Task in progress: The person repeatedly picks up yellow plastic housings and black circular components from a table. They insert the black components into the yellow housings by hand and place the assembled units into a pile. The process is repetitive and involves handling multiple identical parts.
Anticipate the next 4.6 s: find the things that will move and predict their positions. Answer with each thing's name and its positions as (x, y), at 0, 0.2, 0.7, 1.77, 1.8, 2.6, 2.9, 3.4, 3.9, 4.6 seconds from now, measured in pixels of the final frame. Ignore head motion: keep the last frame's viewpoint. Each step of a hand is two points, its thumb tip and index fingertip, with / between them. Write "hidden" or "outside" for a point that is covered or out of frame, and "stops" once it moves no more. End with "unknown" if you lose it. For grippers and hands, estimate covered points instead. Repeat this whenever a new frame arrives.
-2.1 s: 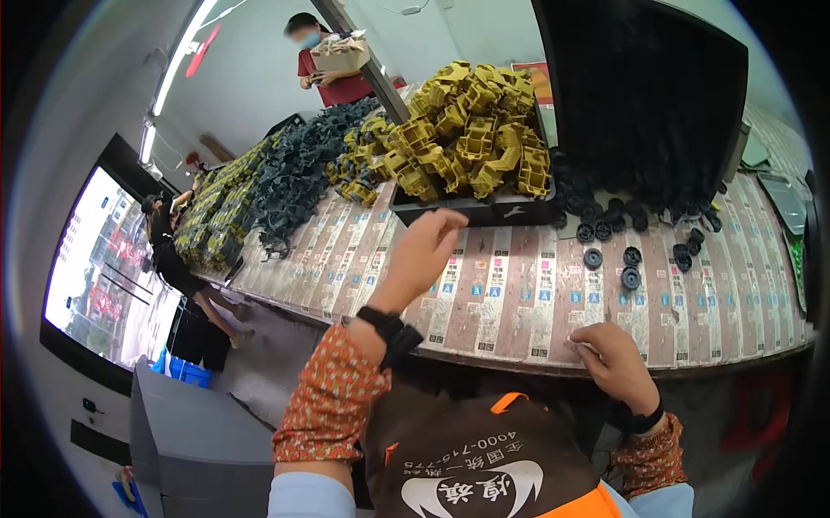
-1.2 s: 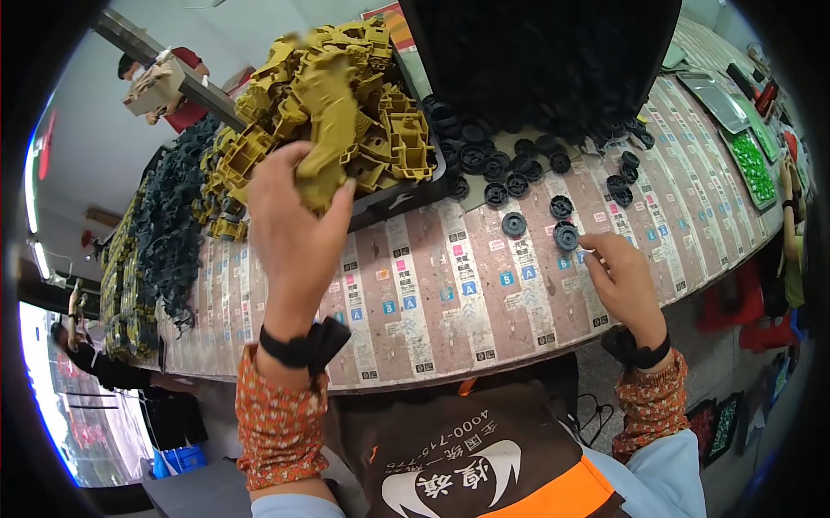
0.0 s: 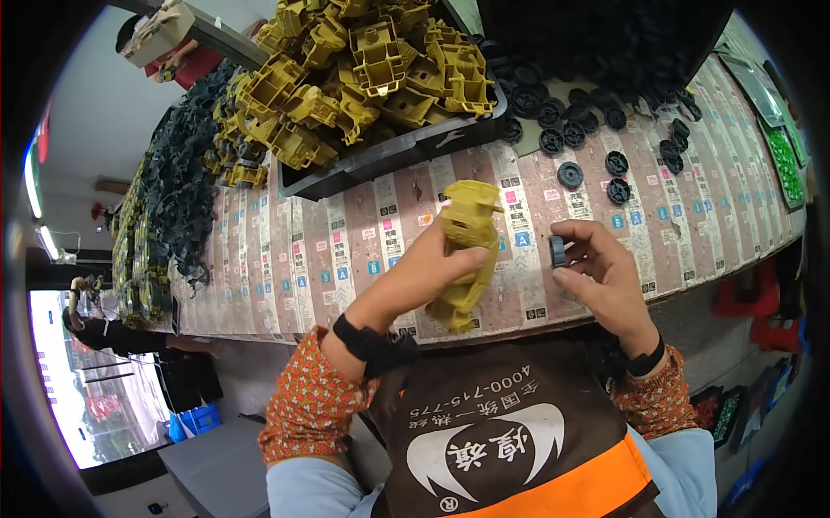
yellow plastic housing: (467, 253) (458, 277) (475, 299) (488, 282) (489, 282) (475, 296) (483, 299) (486, 297) (492, 301) (435, 251)
black plastic wheel: (558, 251) (526, 257) (509, 248) (511, 229) (512, 228) (513, 246) (517, 249) (516, 253) (520, 260) (433, 191)
black plastic wheel: (569, 175) (569, 175) (569, 175) (569, 175) (569, 175) (569, 175) (569, 175) (569, 175) (569, 175) (508, 272)
left hand: (485, 253)/(477, 221) (463, 261)/(471, 235) (490, 289)/(467, 253) (507, 270)/(491, 246) (504, 265)/(490, 244) (484, 274)/(483, 257) (494, 282)/(488, 261) (501, 285)/(483, 264) (509, 291)/(488, 261) (431, 226)/(442, 218)
right hand: (559, 275)/(557, 231) (529, 285)/(527, 231) (514, 274)/(509, 227) (536, 276)/(519, 228) (537, 268)/(522, 221) (517, 269)/(514, 226) (516, 274)/(512, 229) (521, 275)/(516, 237) (538, 298)/(512, 248) (513, 293)/(509, 258)

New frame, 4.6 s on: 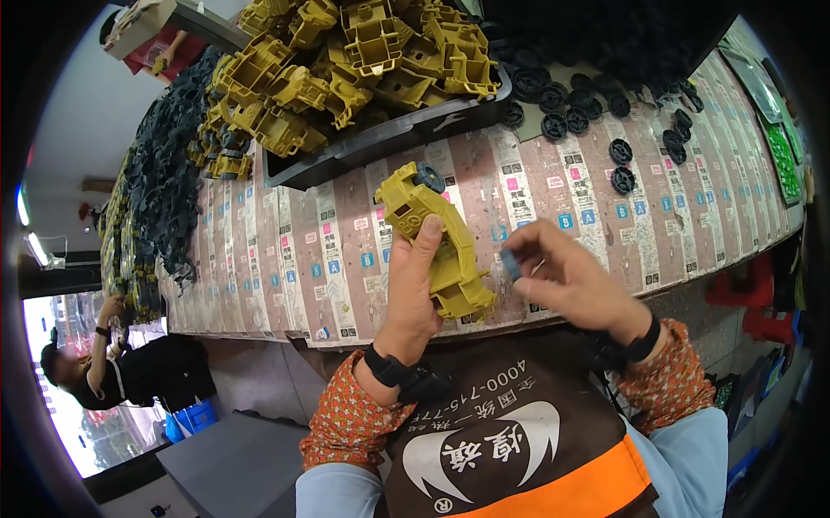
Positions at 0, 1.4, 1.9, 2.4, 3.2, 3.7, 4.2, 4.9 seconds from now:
yellow plastic housing: (434, 243) (509, 276) (446, 221) (441, 242) (472, 253) (502, 279) (469, 252) (423, 242)
black plastic wheel: (431, 179) hidden (465, 281) hidden hidden hidden hidden hidden
black plastic wheel: (511, 264) hidden (393, 190) (414, 206) (446, 233) (480, 245) hidden hidden
black plastic wheel: (512, 115) (512, 115) (512, 115) (520, 111) (491, 225) (528, 242) (481, 203) (413, 189)
black plastic wheel: (622, 180) (622, 180) (622, 180) (622, 180) (622, 180) (622, 180) (614, 185) (492, 264)
left hand: (430, 217)/(440, 207) (473, 268)/(484, 219) (398, 204)/(425, 178) (440, 225)/(423, 195) (491, 249)/(438, 194) (521, 272)/(487, 207) (473, 230)/(450, 197) (426, 221)/(382, 192)
right hand: (517, 286)/(512, 249) (550, 261)/(539, 212) (524, 138)/(538, 148) (522, 122)/(530, 106) (511, 236)/(503, 217) (559, 247)/(546, 233) (608, 188)/(620, 176) (501, 277)/(494, 249)

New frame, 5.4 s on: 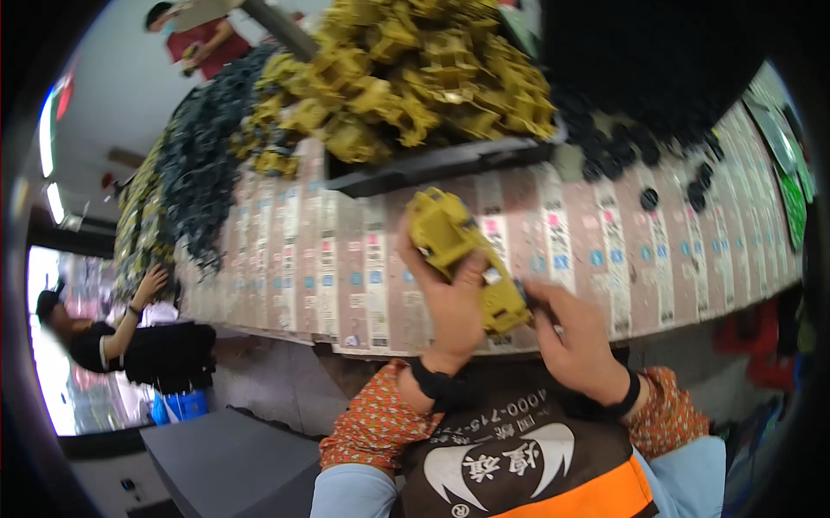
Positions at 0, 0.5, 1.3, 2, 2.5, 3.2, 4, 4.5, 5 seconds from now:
yellow plastic housing: (469, 262) (386, 268) hidden hidden hidden hidden hidden hidden hidden
yellow plastic housing: hidden hidden hidden (314, 138) (484, 263) (483, 290) (506, 298) (517, 291) (472, 273)
black plastic wheel: (611, 167) (611, 167) (611, 167) (610, 163) (591, 251) (539, 256) (542, 265) (541, 276) (480, 212)
left hand: (482, 252)/(418, 216) (385, 247)/(352, 228) (366, 41)/(338, 27) (315, 161)/(302, 96) (484, 309)/(498, 257) (502, 275)/(487, 246) (527, 305)/(488, 246) (532, 308)/(498, 254) (473, 245)/(481, 241)
right hand: (542, 317)/(531, 284) (488, 326)/(457, 298) (607, 270)/(593, 260) (616, 175)/(614, 160) (593, 256)/(588, 228) (543, 277)/(538, 235) (542, 289)/(542, 247) (541, 314)/(537, 251) (600, 170)/(589, 155)

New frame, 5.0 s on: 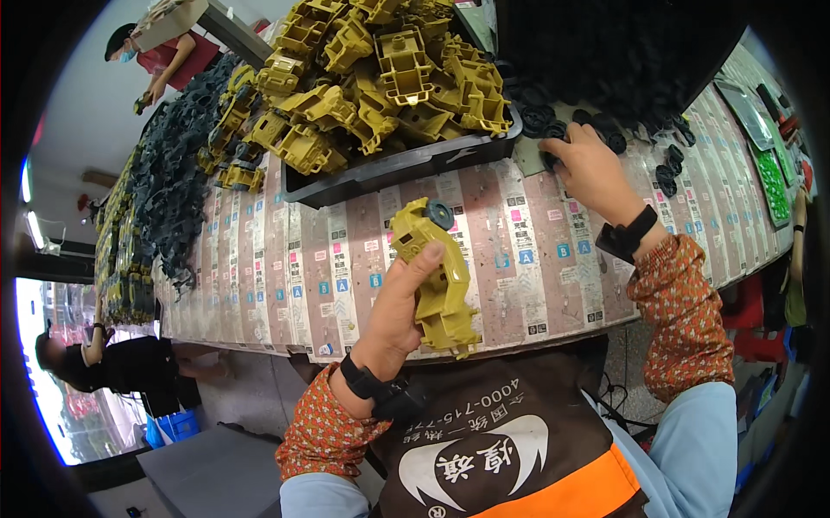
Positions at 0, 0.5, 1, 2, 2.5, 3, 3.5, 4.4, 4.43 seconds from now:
yellow plastic housing: (436, 276) (422, 258) (424, 261) (402, 275) (404, 280) (401, 281) (395, 287) stops
black plastic wheel: (440, 214) (403, 202) (413, 205) (391, 229) (392, 235) (387, 236) (382, 242) stops
black plastic wheel: (550, 158) (491, 258) (474, 277) (444, 297) (443, 301) (439, 302) (433, 307) (424, 312) (425, 311)
left hand: (434, 248)/(444, 243) (416, 228)/(423, 224) (437, 239)/(414, 225) (400, 252)/(395, 244) (401, 259)/(390, 251) (396, 260)/(388, 253) (392, 268)/(383, 259) (384, 268)/(382, 262) (385, 269)/(382, 262)
right hand: (564, 160)/(552, 146) (498, 266)/(489, 247) (499, 314)/(480, 265) (648, 48)/(665, 34) (609, 80)/(629, 61) (565, 147)/(570, 105) (724, 162)/(734, 151) (678, 165)/(671, 163) (687, 153)/(682, 153)

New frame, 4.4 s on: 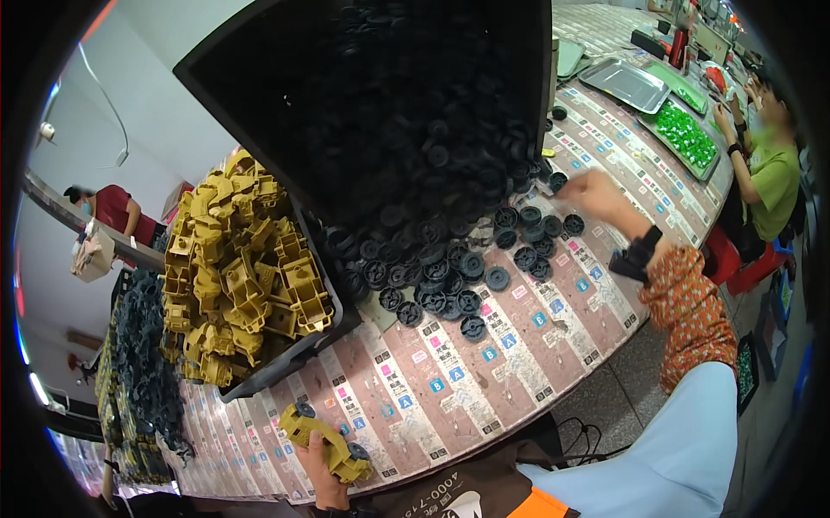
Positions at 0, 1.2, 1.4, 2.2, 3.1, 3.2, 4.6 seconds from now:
yellow plastic housing: (326, 443) (296, 427) (291, 424) (306, 434) (353, 429) (354, 431) (355, 456)
black plastic wheel: (305, 408) hidden hidden (295, 414) (330, 389) (330, 391) hidden
black plastic wheel: (358, 452) hidden hidden hidden (388, 435) (389, 438) hidden
black plastic wheel: (473, 328) (473, 328) (473, 328) (473, 328) (466, 331) (462, 332) (370, 434)
black plastic wheel: (558, 113) (517, 114) (512, 114) hidden hidden hidden hidden
left hand: (311, 431)/(312, 423) (297, 426)/(309, 428) (300, 425)/(312, 427) (308, 431)/(316, 433) (319, 427)/(347, 405) (325, 426)/(353, 404) (332, 450)/(319, 419)
right hand: (564, 195)/(562, 194) (508, 113)/(494, 107) (511, 114)/(505, 110) (513, 125)/(508, 118) (489, 331)/(466, 312) (488, 327)/(463, 308) (379, 446)/(369, 420)

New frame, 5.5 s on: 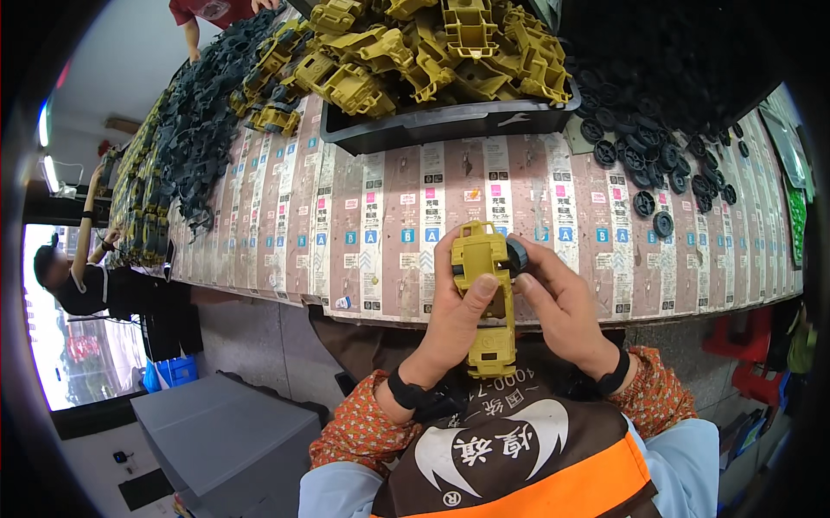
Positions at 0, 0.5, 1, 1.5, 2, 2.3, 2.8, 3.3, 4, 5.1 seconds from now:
yellow plastic housing: (484, 299) (492, 299) (485, 275) (474, 252) (458, 250) (405, 251) (268, 129) (228, 86) stops
yellow plastic housing: hidden hidden hidden hidden hidden (353, 8) (353, 8) outside (275, 49) (461, 239)
black plastic wheel: (515, 256) (506, 265) (499, 229) (474, 198) (469, 201) hidden hidden hidden hidden hidden
black plastic wheel: (663, 224) (663, 224) (666, 224) (542, 292) (515, 288) hidden hidden hidden hidden hidden
left hand: (492, 275)/(464, 227) (504, 279)/(473, 233) (490, 247)/(499, 233) (486, 233)/(475, 212) (476, 241)/(411, 202) (421, 246)/(327, 218) (239, 116)/(248, 112) outside (246, 64)/(304, 40) (469, 231)/(474, 208)
right hand: (521, 284)/(512, 239) (535, 316)/(520, 243) (668, 233)/(675, 204) (549, 315)/(532, 268) (531, 315)/(521, 263) (496, 333)/(457, 258) (513, 249)/(486, 220) (618, 256)/(604, 241) (668, 239)/(658, 224) (640, 230)/(639, 206)

